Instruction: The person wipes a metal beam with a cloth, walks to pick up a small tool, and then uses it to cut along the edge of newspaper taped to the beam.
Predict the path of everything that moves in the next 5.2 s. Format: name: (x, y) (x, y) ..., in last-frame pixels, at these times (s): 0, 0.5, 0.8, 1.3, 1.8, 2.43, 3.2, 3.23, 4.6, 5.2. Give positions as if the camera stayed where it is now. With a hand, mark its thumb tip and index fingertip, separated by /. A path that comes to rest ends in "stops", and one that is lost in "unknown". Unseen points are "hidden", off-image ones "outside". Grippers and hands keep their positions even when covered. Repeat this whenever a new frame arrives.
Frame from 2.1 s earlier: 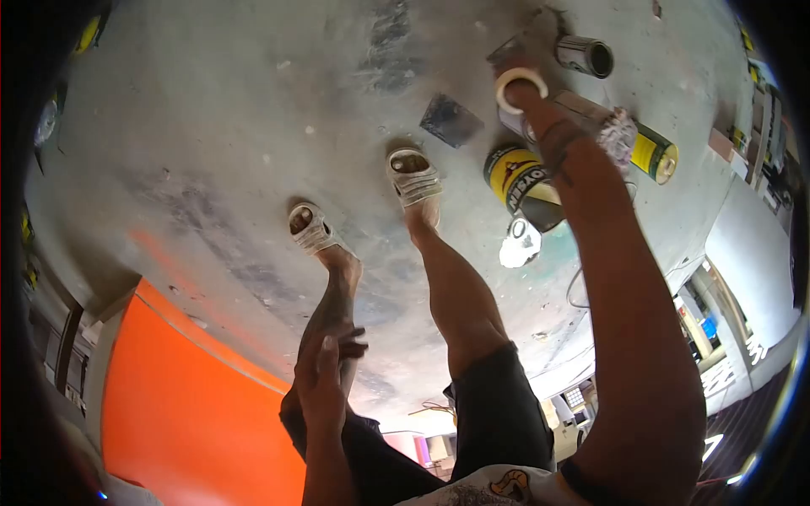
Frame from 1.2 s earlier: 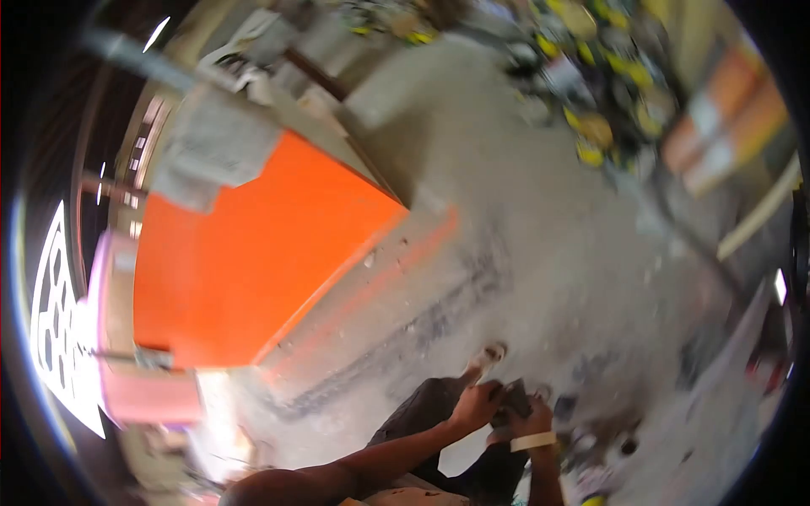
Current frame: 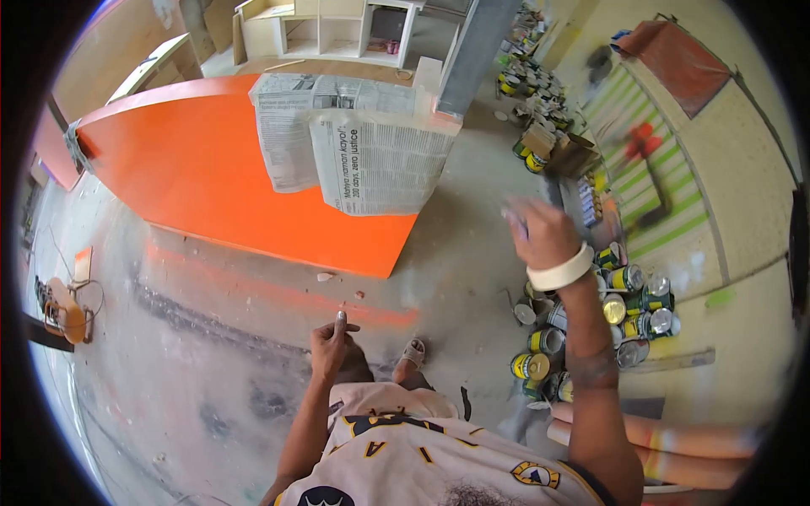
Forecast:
flat metal scraper blade: (513, 218) (459, 111) (461, 114) (463, 116) (461, 115) (460, 114) (458, 109) (459, 115) stops
left hand: (344, 316)/(355, 332) (341, 268)/(356, 278) (336, 252)/(352, 264) (343, 255)/(361, 269) (337, 263)/(354, 276) (335, 263)/(351, 275) (336, 262)/(353, 275) (336, 262)/(352, 275) (330, 266)/(347, 280) (328, 269)/(345, 282)
right hand: (513, 218)/(508, 201) (483, 124)/(466, 106) (486, 128)/(467, 109) (487, 124)/(468, 110) (482, 122)/(463, 107) (485, 123)/(463, 106) (487, 118)/(468, 103) (487, 120)/(468, 105) (486, 124)/(462, 106) (480, 126)/(458, 110)

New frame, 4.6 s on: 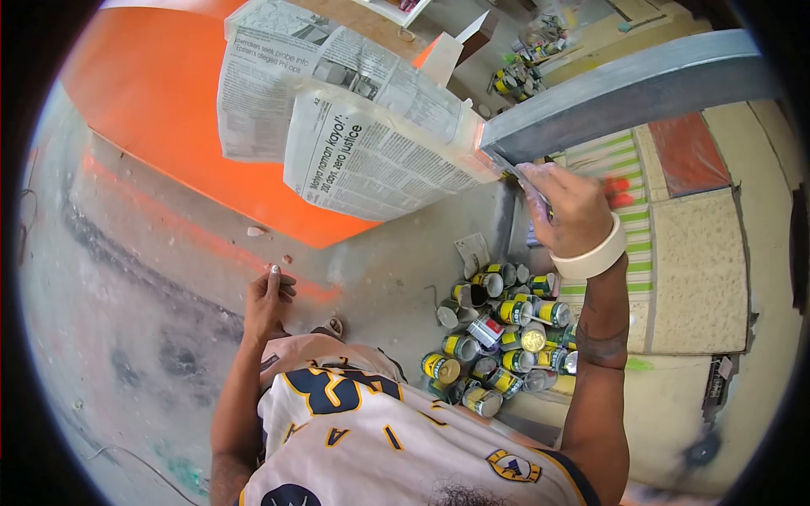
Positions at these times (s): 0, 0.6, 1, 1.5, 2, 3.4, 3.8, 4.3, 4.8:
flat metal scraper blade: (509, 167) (504, 171) (501, 168) (499, 165) (497, 165) (488, 160) (488, 161) (494, 166) (500, 165)
right hand: (535, 198)/(523, 167) (526, 197)/(515, 168) (524, 189)/(512, 162) (526, 187)/(512, 161) (523, 183)/(511, 159) (516, 185)/(503, 158) (517, 183)/(503, 155) (525, 192)/(507, 163) (522, 197)/(513, 169)

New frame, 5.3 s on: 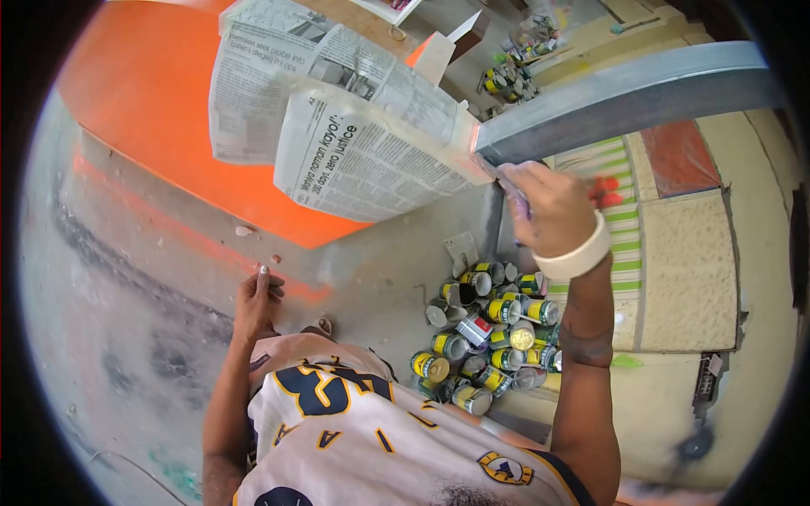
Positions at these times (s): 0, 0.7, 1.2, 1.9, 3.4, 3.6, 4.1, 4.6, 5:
flat metal scraper blade: (491, 170) (492, 170) (496, 174) (509, 187) (501, 182) (502, 166) (495, 171) (501, 169) (503, 167)
right hand: (517, 199)/(507, 172) (518, 199)/(510, 172) (520, 204)/(513, 176) (525, 218)/(520, 186) (525, 213)/(519, 186) (531, 202)/(528, 176) (520, 203)/(512, 173) (526, 200)/(519, 169) (528, 200)/(520, 169)

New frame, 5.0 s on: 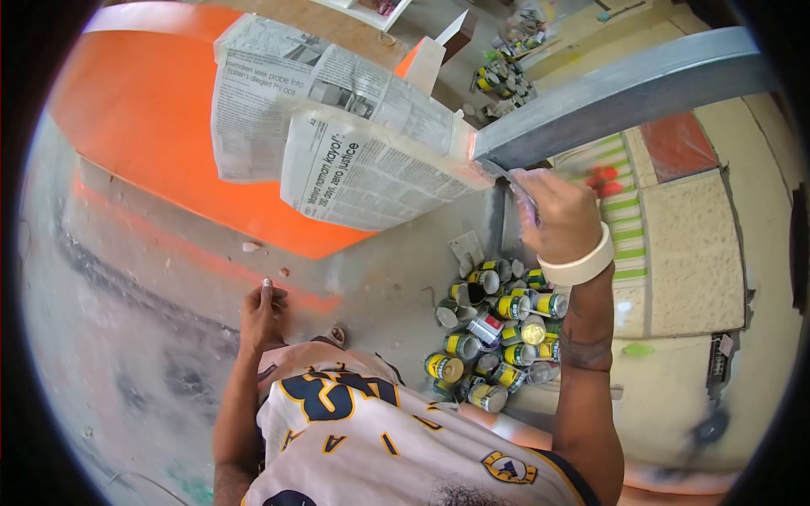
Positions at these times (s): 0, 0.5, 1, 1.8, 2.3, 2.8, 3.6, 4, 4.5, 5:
flat metal scraper blade: (500, 172) (511, 166) (495, 170) (513, 271) (407, 384) (420, 356) (436, 320) (455, 294) (438, 233) (433, 169)
left hand: (267, 281)/(283, 298) (265, 272)/(281, 290) (264, 261)/(278, 280) (280, 250)/(287, 273) (298, 287)/(302, 309) (496, 223)/(477, 165) (499, 206)/(500, 187) (493, 206)/(473, 191) (510, 203)/(478, 204) (501, 194)/(468, 187)
right hand: (526, 201)/(516, 172) (536, 197)/(527, 167) (526, 193)/(519, 172) (528, 283)/(529, 265) (404, 382)/(408, 383) (410, 391)/(406, 384) (437, 314)/(443, 318) (458, 289)/(465, 290) (438, 225)/(443, 224) (433, 166)/(430, 164)

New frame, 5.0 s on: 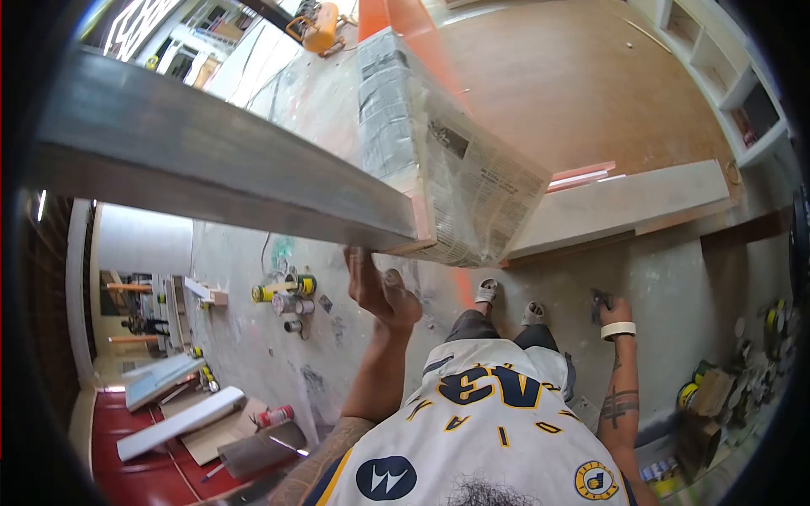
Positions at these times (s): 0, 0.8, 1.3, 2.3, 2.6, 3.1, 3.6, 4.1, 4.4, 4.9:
flat metal scraper blade: (599, 305) (574, 288) (507, 287) (409, 258) (407, 259) (407, 255) (395, 264) (391, 264) stops
left hand: (377, 271)/(365, 231) (388, 251)/(368, 229) (387, 245)/(372, 226) (417, 244)/(346, 222) stops
right hand: (600, 301)/(604, 298) (573, 287)/(572, 278) (528, 303)/(503, 282) (449, 284)/(413, 256) (447, 288)/(413, 258) (442, 281)/(413, 256) (430, 286)/(399, 257) (429, 282)/(391, 265) stops

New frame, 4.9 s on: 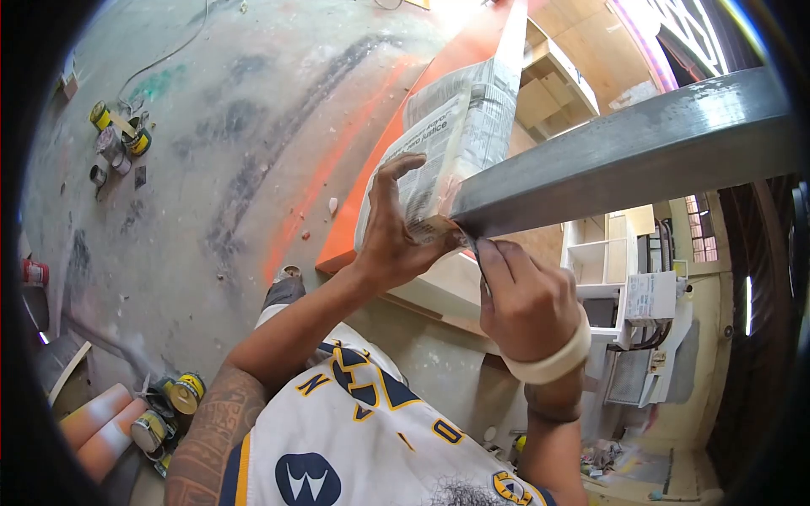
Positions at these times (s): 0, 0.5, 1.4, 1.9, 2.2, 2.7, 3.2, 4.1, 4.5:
flat metal scraper blade: (472, 244) (503, 259) (468, 238) (467, 239) (474, 240) (467, 237) stops
right hand: (501, 282)/(488, 247) (525, 296)/(524, 264) (500, 285)/(482, 242) (502, 282)/(480, 241) (508, 291)/(488, 246) (500, 289)/(480, 242) (503, 293)/(485, 248) (497, 286)/(479, 248) (499, 283)/(479, 242)

